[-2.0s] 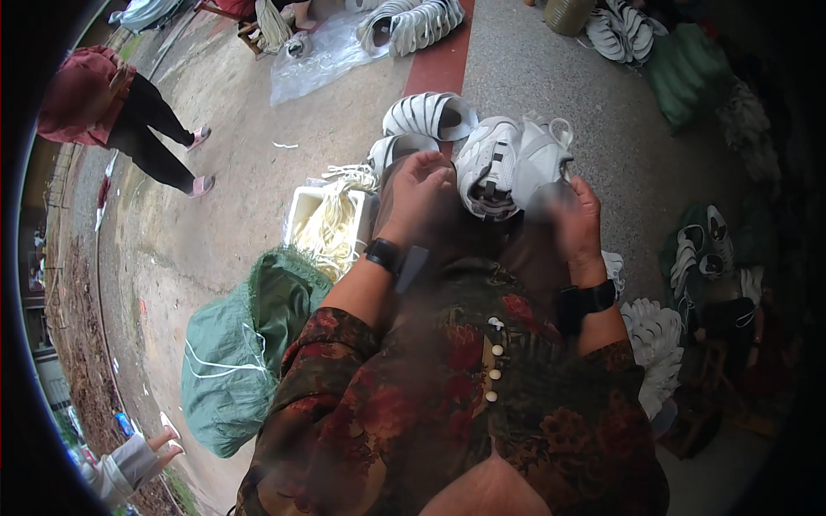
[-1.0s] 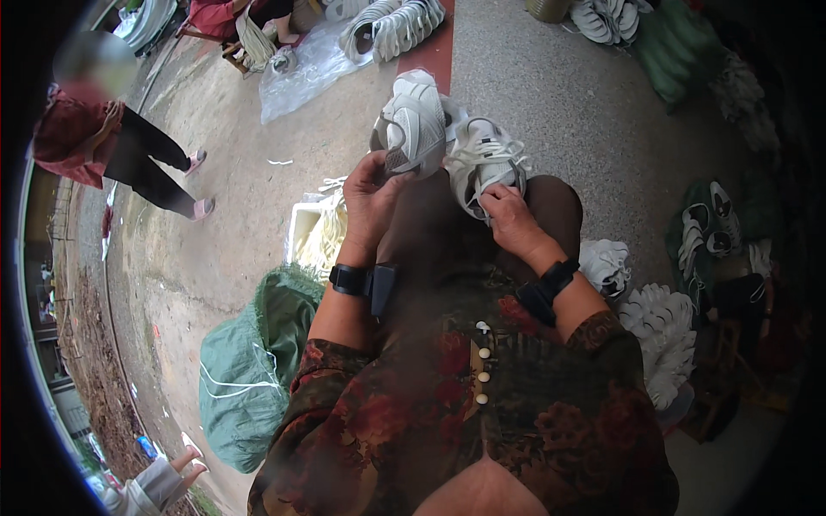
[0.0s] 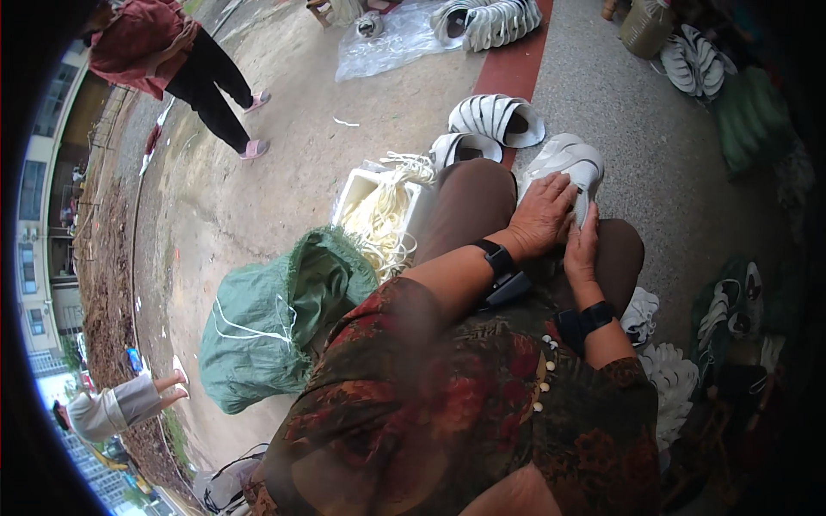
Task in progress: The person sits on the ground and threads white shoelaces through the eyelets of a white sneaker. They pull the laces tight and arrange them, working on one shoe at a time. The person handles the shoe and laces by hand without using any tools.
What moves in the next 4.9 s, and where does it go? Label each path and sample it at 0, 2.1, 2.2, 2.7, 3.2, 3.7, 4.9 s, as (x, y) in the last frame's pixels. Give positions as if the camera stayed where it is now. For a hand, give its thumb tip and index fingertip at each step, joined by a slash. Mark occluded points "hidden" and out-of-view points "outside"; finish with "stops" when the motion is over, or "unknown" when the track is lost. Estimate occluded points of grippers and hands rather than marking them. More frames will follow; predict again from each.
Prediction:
white sneaker upper: (568, 181) (561, 197) (561, 197) (561, 197) (557, 193) (558, 188) (553, 197)
white shoelace: hidden (453, 205) (528, 250) (532, 211) (465, 208) (462, 207) (544, 193)
left hand: (571, 219)/(576, 189) (520, 261)/(534, 249) (503, 243)/(509, 232) (483, 202)/(483, 189) (545, 226)/(538, 193) (545, 211)/(548, 187) (536, 195)/(533, 189)
right hand: (572, 219)/(591, 198) (519, 243)/(504, 230) (541, 259)/(537, 262) (581, 219)/(581, 223) (556, 206)/(556, 207) (557, 204)/(558, 203) (557, 198)/(565, 195)

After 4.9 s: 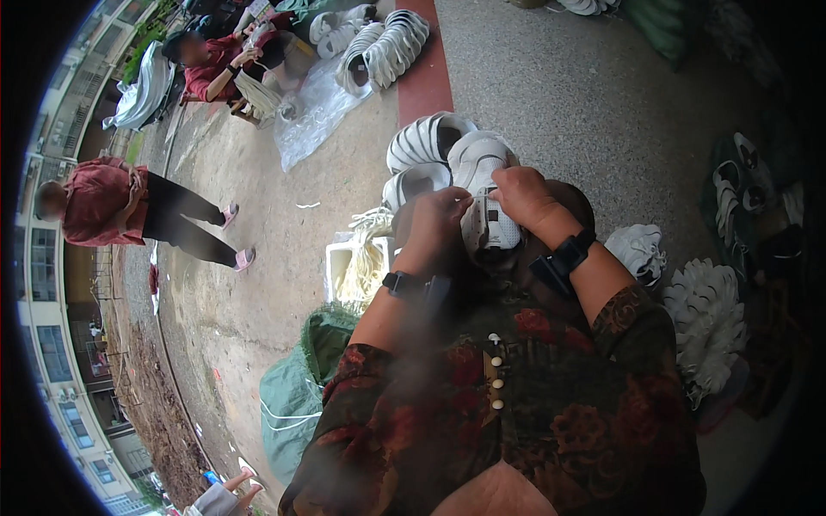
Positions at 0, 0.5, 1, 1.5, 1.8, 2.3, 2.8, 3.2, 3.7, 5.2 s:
white shoelace: (478, 196) (482, 193) (486, 192) (488, 190) (488, 190) (494, 189) (493, 185) (494, 187) (478, 190) (445, 209)
left hand: (468, 204)/(464, 199) (469, 199)/(465, 195) (474, 196)/(473, 190) (482, 191)/(478, 191) (480, 193)/(476, 191) (488, 189)/(480, 186) (488, 189)/(482, 185) (463, 201)/(459, 196) (415, 208)/(416, 202) (361, 275)/(364, 282)
right hand: (493, 194)/(500, 187) (493, 191)/(508, 187) (493, 192)/(510, 190) (499, 196)/(511, 189) (501, 192)/(511, 189) (502, 193)/(509, 185) (504, 186)/(503, 183) (543, 186)/(539, 175) (546, 175)/(551, 177) (520, 187)/(520, 191)

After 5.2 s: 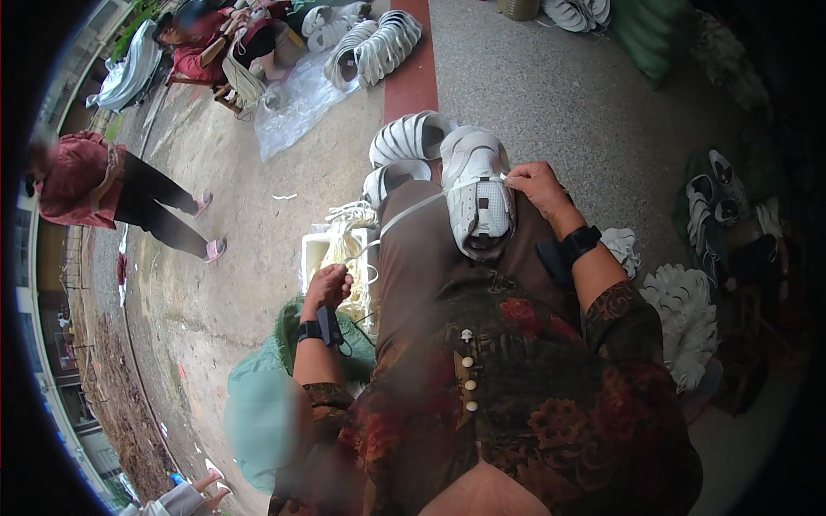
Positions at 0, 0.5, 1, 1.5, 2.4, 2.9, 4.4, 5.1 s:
white shoelace: (432, 199) (418, 207) (422, 203) (420, 204) (426, 200) (428, 198) (416, 203) (402, 200)
left hand: (341, 264)/(343, 271) (474, 213)/(471, 213) (484, 205)/(477, 202) (471, 199)/(470, 193) (487, 211)/(493, 199) (495, 198)/(483, 199) (442, 207)/(445, 212) (467, 174)/(464, 174)
right hand: (507, 181)/(507, 185) (502, 174)/(503, 177) (496, 175)/(504, 177) (491, 173)/(499, 177) (497, 187)/(497, 179) (500, 190)/(496, 184) (487, 193)/(485, 190) (484, 195)/(483, 183)

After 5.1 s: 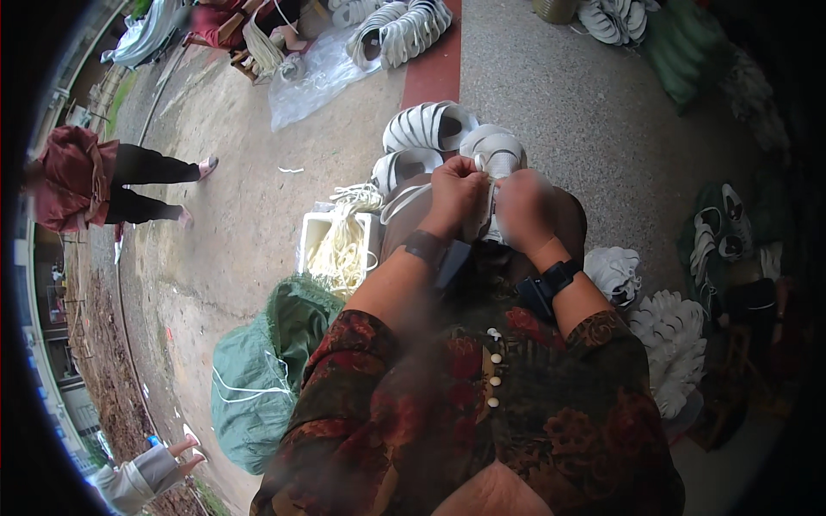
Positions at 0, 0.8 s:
left hand: (483, 174)/(481, 174) (494, 196)/(488, 193)

